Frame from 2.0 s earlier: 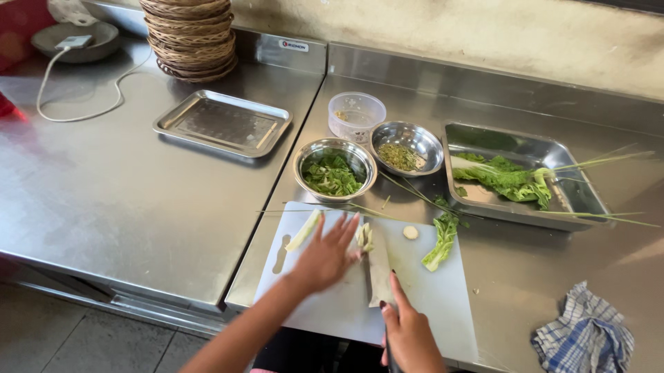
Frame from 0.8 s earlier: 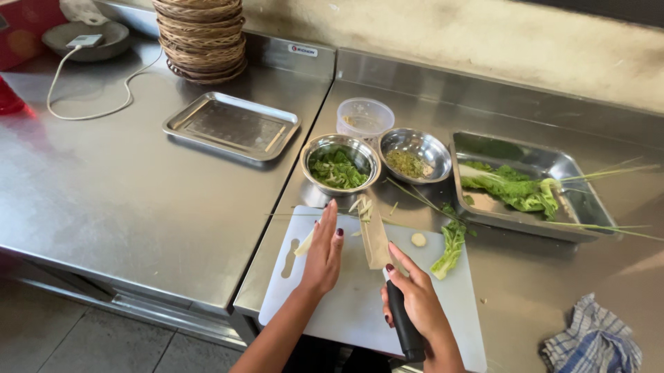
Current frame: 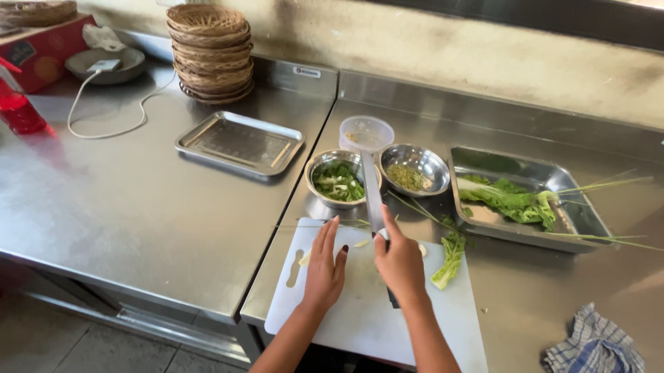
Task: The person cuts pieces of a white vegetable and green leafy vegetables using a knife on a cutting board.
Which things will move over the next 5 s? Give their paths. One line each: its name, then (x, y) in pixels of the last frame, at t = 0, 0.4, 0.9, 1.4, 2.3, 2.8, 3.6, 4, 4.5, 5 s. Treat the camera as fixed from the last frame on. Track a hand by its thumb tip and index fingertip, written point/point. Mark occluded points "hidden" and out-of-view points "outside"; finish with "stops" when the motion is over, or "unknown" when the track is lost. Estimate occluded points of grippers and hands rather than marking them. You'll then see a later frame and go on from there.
kitchen knife with black handle: (376, 212) (413, 236) (415, 243) (412, 240) (404, 295) (393, 300) (390, 297) (402, 278) (405, 293) (405, 291)
white vegetable stalk: (306, 258) (306, 258) (306, 258) (325, 241) (378, 271) (379, 267) (378, 270) (387, 264) (387, 261) (388, 255)
left hand: (343, 251)/(335, 220) (363, 249)/(355, 235) (340, 178)/(345, 178) (324, 247)/(315, 235) (367, 291)/(382, 273) (368, 286)/(379, 265) (372, 289)/(377, 264) (378, 283)/(382, 256) (377, 276)/(381, 251) (375, 275)/(383, 254)
right hand: (377, 236)/(384, 202) (413, 255)/(422, 230) (417, 260)/(425, 236) (412, 259)/(422, 235) (401, 320)/(414, 278) (392, 331)/(403, 290) (387, 337)/(399, 294) (396, 312)/(410, 280) (404, 321)/(414, 284) (404, 324)/(415, 284)

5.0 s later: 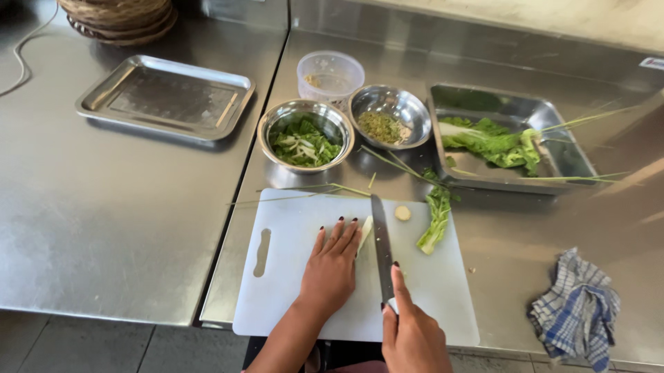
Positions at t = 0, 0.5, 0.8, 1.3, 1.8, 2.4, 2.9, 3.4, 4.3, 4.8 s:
kitchen knife with black handle: (385, 271) (377, 271) (376, 269) (369, 244) (369, 249) (372, 261) (366, 240) (382, 263) (366, 237) (399, 258)
white vegetable stalk: (363, 234) (360, 236) (361, 236) (359, 236) (358, 239) (359, 243) stops
left hand: (350, 255)/(356, 229) (348, 256)/(356, 228) (348, 255)/(356, 227) (346, 258)/(356, 232) (349, 257)/(355, 233) (352, 258)/(355, 236) (351, 262)/(353, 245) stops
right hand: (385, 309)/(395, 262) (379, 309)/(389, 261) (376, 306)/(387, 261) (373, 302)/(381, 252) (377, 300)/(381, 253) (372, 311)/(382, 263) (365, 299)/(373, 251) (388, 296)/(397, 254) (373, 291)/(379, 244) (402, 296)/(408, 254)

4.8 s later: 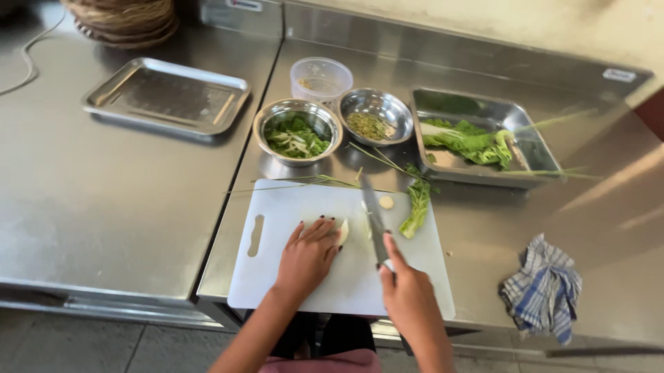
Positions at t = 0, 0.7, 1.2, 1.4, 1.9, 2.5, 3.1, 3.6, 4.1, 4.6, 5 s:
kitchen knife with black handle: (379, 238) (361, 248) (353, 248) (353, 242) (351, 233) (355, 242) (355, 251) (353, 245) (350, 220) (353, 239) (350, 244)
right hand: (380, 271)/(387, 235) (360, 274)/(370, 236) (349, 285)/(363, 246) (345, 288)/(357, 249) (350, 285)/(359, 237) (360, 290)/(364, 250) (357, 279)/(366, 241) (349, 278)/(363, 239) (350, 260)/(361, 220) (355, 267)/(364, 228) (346, 279)/(358, 238)

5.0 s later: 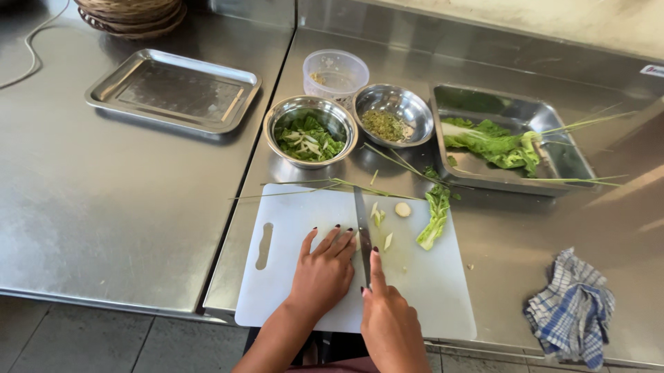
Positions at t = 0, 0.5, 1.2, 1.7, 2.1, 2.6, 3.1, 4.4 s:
kitchen knife with black handle: (366, 255) (358, 243) (372, 254) (367, 250) (373, 255) (418, 259) (387, 263) (388, 269)
bunch of white vegetable slices: (380, 222) (380, 222) (380, 222) (380, 222) (380, 222) (380, 222) (366, 233) (370, 239)
left hand: (345, 262)/(352, 241) (346, 261)/(352, 239) (339, 258)/(355, 242) (337, 259)/(353, 240) (334, 258)/(350, 242) (333, 264)/(354, 222) (351, 258)/(357, 247) (356, 260)/(357, 250)
right hand: (362, 293)/(376, 248) (358, 298)/(366, 248) (375, 290)/(386, 246) (368, 291)/(381, 248) (380, 280)/(387, 239) (421, 283)/(432, 247) (396, 292)/(402, 249) (397, 300)/(403, 255)

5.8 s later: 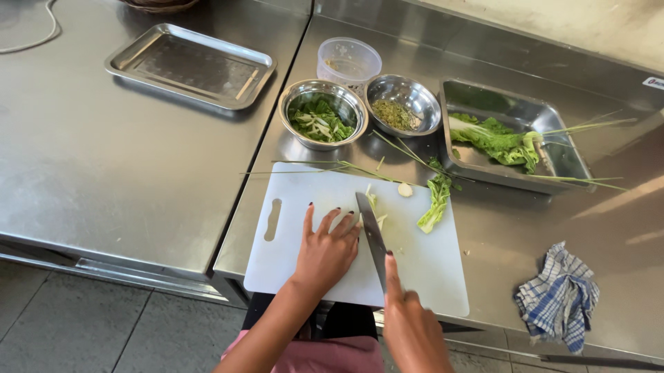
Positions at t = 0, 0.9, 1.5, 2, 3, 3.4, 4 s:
kitchen knife with black handle: (380, 261) (403, 237) (412, 247) (403, 273) (357, 267) (357, 263) (364, 228)
bunch of white vegetable slices: (373, 209) (373, 209) (373, 209) (367, 230) (359, 221) (354, 214) (355, 176)
left hand: (352, 240)/(356, 226) (346, 239)/(352, 219) (345, 241)/(337, 202) (341, 238)/(350, 200) (358, 232)/(359, 210) (348, 231)/(361, 201) (326, 208)/(314, 174)
right hand: (389, 300)/(395, 255) (405, 264)/(409, 220) (425, 278)/(419, 242) (402, 295)/(415, 260) (354, 289)/(374, 253) (356, 288)/(368, 255) (372, 250)/(376, 214)

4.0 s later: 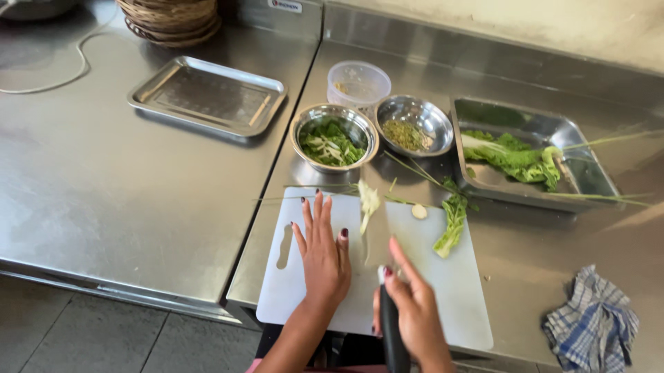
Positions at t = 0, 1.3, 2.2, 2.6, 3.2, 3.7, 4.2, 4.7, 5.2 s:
kitchen knife with black handle: (379, 254) (494, 248) (488, 253) (475, 257) (368, 288) (358, 267) (371, 288) (414, 273) (377, 282)
bunch of white vegetable slices: (368, 201) (332, 144) stops
green leaf with pale stem: (453, 226) (453, 226) (420, 219) (369, 246) (375, 240) (374, 239) (393, 242) stops
pale leaf stem piece: hidden hidden hidden hidden hidden hidden (334, 252) (348, 252) (346, 239)
left hand: (339, 233)/(326, 199) (411, 241)/(410, 219) (403, 225)/(391, 219) (339, 273)/(345, 238) (329, 254)/(324, 241) (331, 259)/(331, 248) (333, 263)/(325, 252) (340, 245)/(336, 242) (340, 240)/(332, 231)
right hand: (387, 277)/(390, 239) (484, 271)/(509, 255) (485, 276)/(508, 259) (479, 287)/(498, 259) (377, 323)/(379, 280) (367, 311)/(372, 266) (377, 307)/(382, 263) (417, 319)/(439, 267) (390, 317)/(392, 275)

